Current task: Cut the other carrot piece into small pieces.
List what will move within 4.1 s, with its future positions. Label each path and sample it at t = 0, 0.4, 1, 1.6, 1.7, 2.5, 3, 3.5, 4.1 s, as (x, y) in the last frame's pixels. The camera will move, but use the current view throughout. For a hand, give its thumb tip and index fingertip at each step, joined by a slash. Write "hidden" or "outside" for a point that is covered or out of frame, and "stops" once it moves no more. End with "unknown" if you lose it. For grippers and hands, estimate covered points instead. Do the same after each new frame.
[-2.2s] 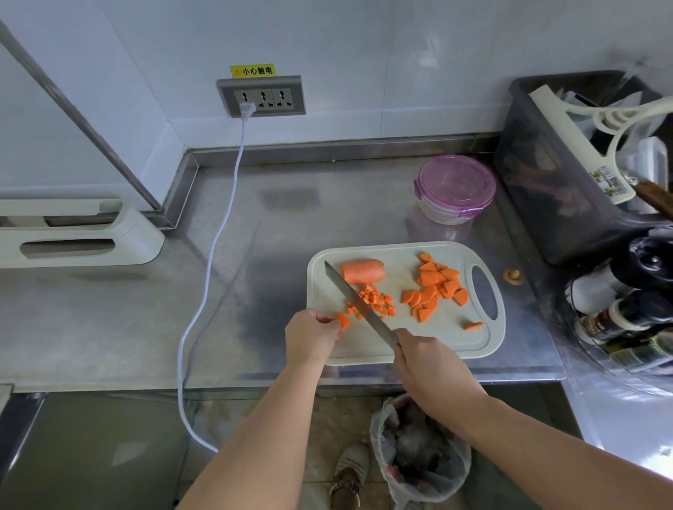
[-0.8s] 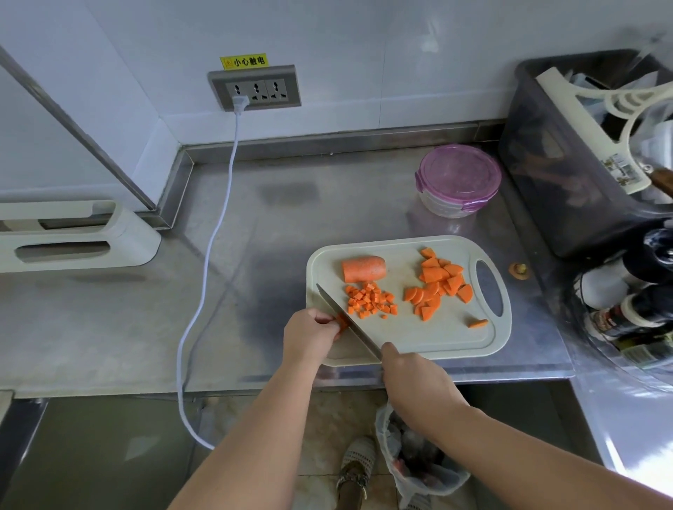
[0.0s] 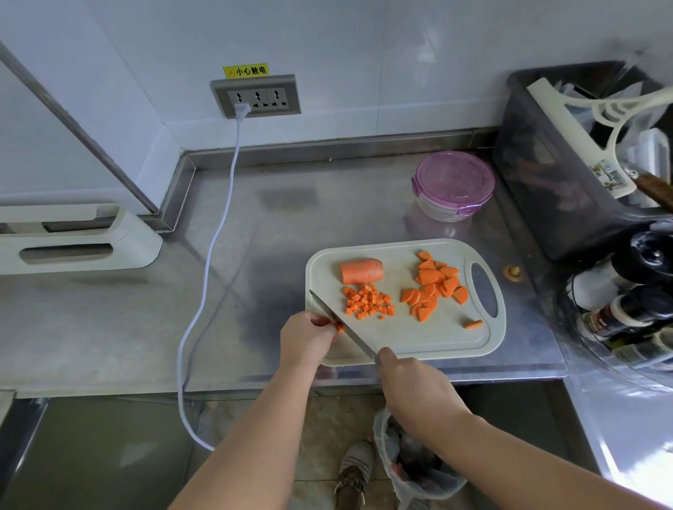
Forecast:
kitchen knife: (355, 338) (356, 338) (358, 340) (386, 349) (385, 353) (434, 361) (425, 349) (406, 356) (403, 354)
small stack of carrot slices: (338, 327) (338, 326) (338, 327) (352, 335) (352, 335) (360, 334) stops
left hand: (337, 323)/(337, 322) (340, 321)/(338, 321) (337, 323)/(336, 322) (312, 293)/(316, 291) (351, 326)/(351, 319) (369, 333)/(370, 314) (370, 337)/(366, 315) (371, 332)/(354, 318) (366, 336)/(352, 331)
right hand: (398, 381)/(381, 354) (397, 382)/(381, 352) (399, 379)/(383, 353) (424, 358)/(407, 342) (425, 361)/(408, 343) (503, 391)/(476, 369) (454, 367)/(460, 381) (434, 374)/(427, 373) (434, 376)/(432, 380)

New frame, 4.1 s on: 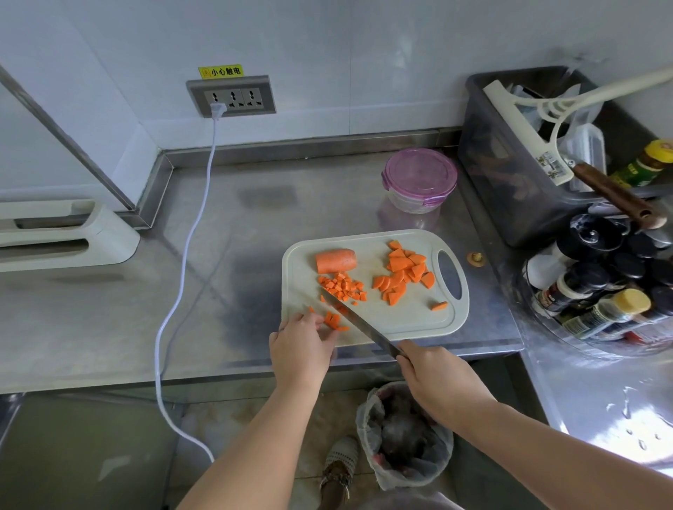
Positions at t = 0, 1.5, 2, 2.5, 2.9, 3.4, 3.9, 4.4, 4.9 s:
kitchen knife: (372, 333) (369, 337) (371, 339) (373, 321) (364, 327) (367, 321) (369, 323) (366, 325) (355, 337)
small stack of carrot slices: (332, 320) (334, 321) (335, 318) (312, 312) (314, 316) (318, 320) stops
left hand: (339, 319)/(326, 316) (337, 318)/(325, 317) (340, 319)/(327, 314) (304, 312)/(306, 296) (311, 313)/(311, 308) (317, 317)/(315, 315) (324, 322)/(325, 310) (322, 325)/(320, 318) (320, 320)/(313, 321)
right hand: (400, 352)/(399, 356) (406, 371)/(397, 356) (405, 368)/(399, 358) (397, 337)/(401, 345) (390, 346)/(388, 344) (391, 338)/(393, 342) (393, 342)/(393, 340) (389, 341)/(387, 340) (383, 359)/(382, 359)

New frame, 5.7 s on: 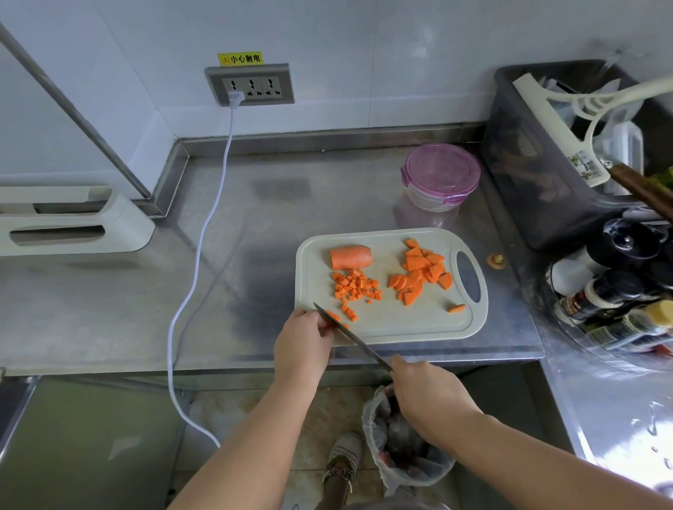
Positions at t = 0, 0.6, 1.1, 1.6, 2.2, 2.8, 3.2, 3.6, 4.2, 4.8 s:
kitchen knife: (363, 346) (392, 300) (395, 324) (392, 302) (409, 297) (477, 264) (478, 260) (480, 256) (480, 259) (465, 262)
pile of diced carrot: (355, 286) (354, 290) (357, 287) (358, 276) (368, 265) (399, 242) stops
stack of carrot wedges: hidden hidden hidden hidden hidden hidden hidden (406, 277) (399, 271) (403, 318)
left hand: (328, 327)/(329, 329) (330, 293)/(334, 293) (325, 276)/(343, 274) (323, 282)/(346, 293) (333, 266)/(351, 264) (402, 279)/(404, 268) (408, 270)/(404, 269) (403, 280)/(404, 265) (411, 276)/(404, 271) (409, 308)/(408, 297)
right hand: (410, 385)/(396, 365) (431, 327)/(420, 318) (428, 316)/(411, 313) (426, 292)/(411, 289) (468, 319)/(451, 308) (503, 287)/(495, 293) (501, 285)/(499, 290) (502, 282)/(508, 289) (502, 282)/(509, 289) (493, 283)/(485, 290)

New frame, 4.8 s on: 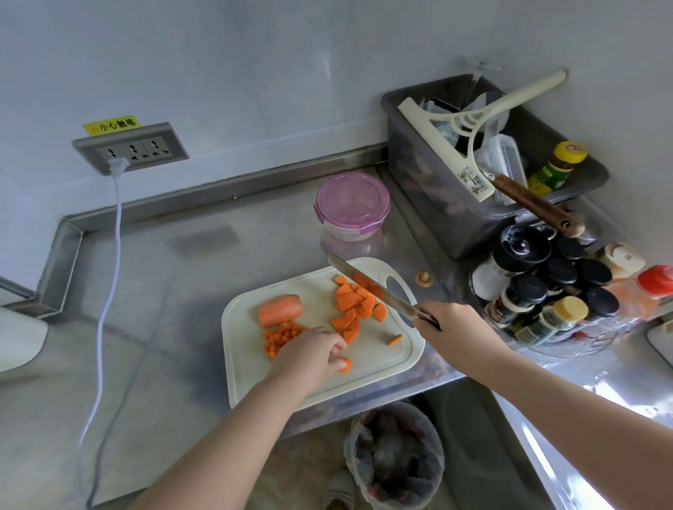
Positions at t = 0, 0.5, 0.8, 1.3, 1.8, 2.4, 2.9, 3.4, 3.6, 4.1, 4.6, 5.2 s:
kitchen knife: (388, 298) (391, 297) (392, 294) (392, 298) (387, 299) (391, 297) (389, 303) (392, 309) (391, 310) (381, 332) (366, 354) (359, 348)
stack of carrot wedges: (345, 365) (344, 362) (345, 362) (345, 362) (346, 362) (346, 361) (346, 362) (346, 361) (347, 357) (343, 351) (345, 352) (341, 343)
left hand: (348, 354)/(347, 340) (357, 357)/(359, 333) (350, 332)/(352, 312) (337, 330)/(342, 326) (341, 352)/(342, 354) (343, 328)/(333, 322) (345, 354)/(343, 352) (346, 363)/(355, 342) (347, 354)/(351, 341) (345, 349)/(337, 334) (346, 352)/(335, 343) (339, 343)/(332, 338)
right hand: (418, 314)/(412, 323) (421, 314)/(424, 327) (424, 313)/(428, 328) (420, 314)/(417, 325) (419, 316)/(426, 333) (419, 313)/(418, 324) (422, 318)/(414, 320) (424, 329)/(432, 344) (421, 328)/(428, 343) (413, 350)/(424, 368) (397, 367)/(401, 391) (384, 368)/(381, 375)

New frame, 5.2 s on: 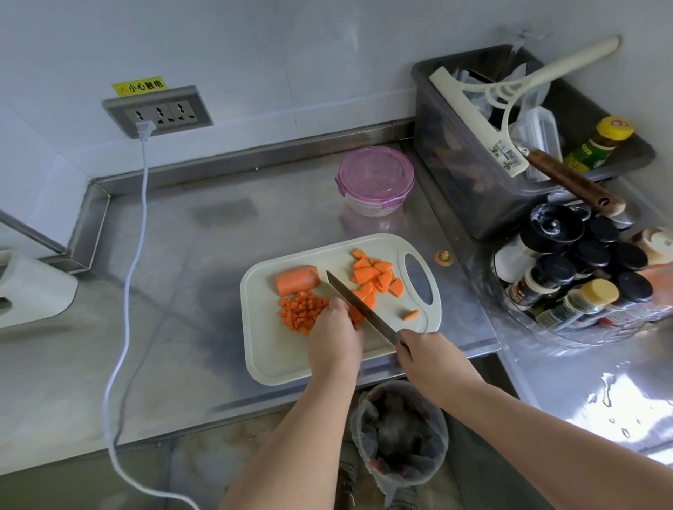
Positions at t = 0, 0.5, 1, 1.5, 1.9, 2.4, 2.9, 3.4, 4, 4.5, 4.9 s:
kitchen knife: (374, 321) (371, 315) (367, 321) (365, 326) (366, 325) (369, 317) (356, 348) (393, 302) (400, 299) (396, 306) (393, 312)
left hand: (354, 315)/(348, 310) (350, 311)/(352, 321) (354, 313)/(355, 322) (352, 314)/(351, 320) (349, 315)/(352, 320) (350, 311)/(350, 315) (250, 299)/(255, 296) (325, 306)/(336, 294) (355, 309)/(355, 305) stops
right hand: (398, 340)/(395, 348) (403, 340)/(397, 337) (405, 355)/(392, 337) (407, 367)/(391, 344) (400, 363)/(387, 341) (413, 355)/(395, 336) (407, 361)/(383, 353) (421, 322)/(407, 302) (428, 318)/(416, 308) (430, 325)/(423, 325) (427, 328)/(420, 329)

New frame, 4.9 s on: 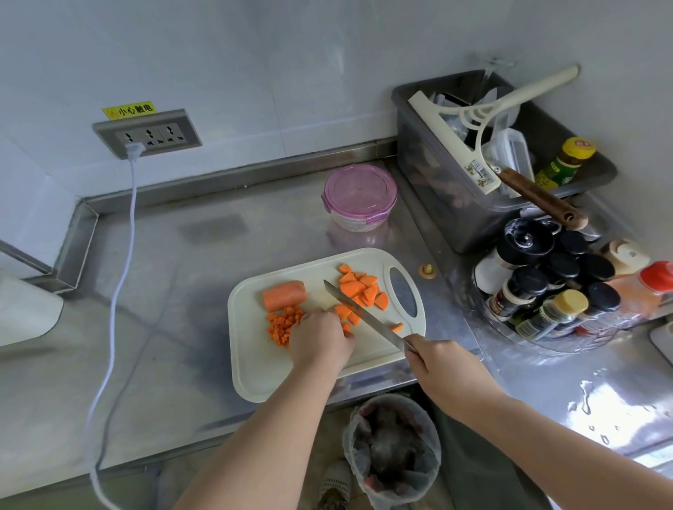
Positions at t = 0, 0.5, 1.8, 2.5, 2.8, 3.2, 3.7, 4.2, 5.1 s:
kitchen knife: (377, 325) (380, 323) (368, 341) (365, 343) (363, 328) (383, 308) (374, 315) (380, 316) (367, 341)
carrot wedge slices: (346, 327) (348, 324) (333, 333) (334, 334) (333, 328) (349, 328) (336, 342) (341, 341) (329, 338)
left hand: (346, 322)/(338, 320) (347, 318)/(340, 327) (337, 324)/(329, 329) (337, 323)/(331, 337) (328, 321)/(325, 325) (356, 320)/(345, 311) (314, 314)/(319, 317) (339, 339)/(345, 337) (331, 331)/(320, 325)
right hand: (410, 341)/(404, 342) (413, 339)/(408, 343) (400, 354)/(395, 356) (406, 371)/(395, 364) (398, 348)/(397, 355) (412, 323)/(413, 333) (406, 328)/(407, 337) (410, 332)/(412, 342) (391, 357)/(391, 369)

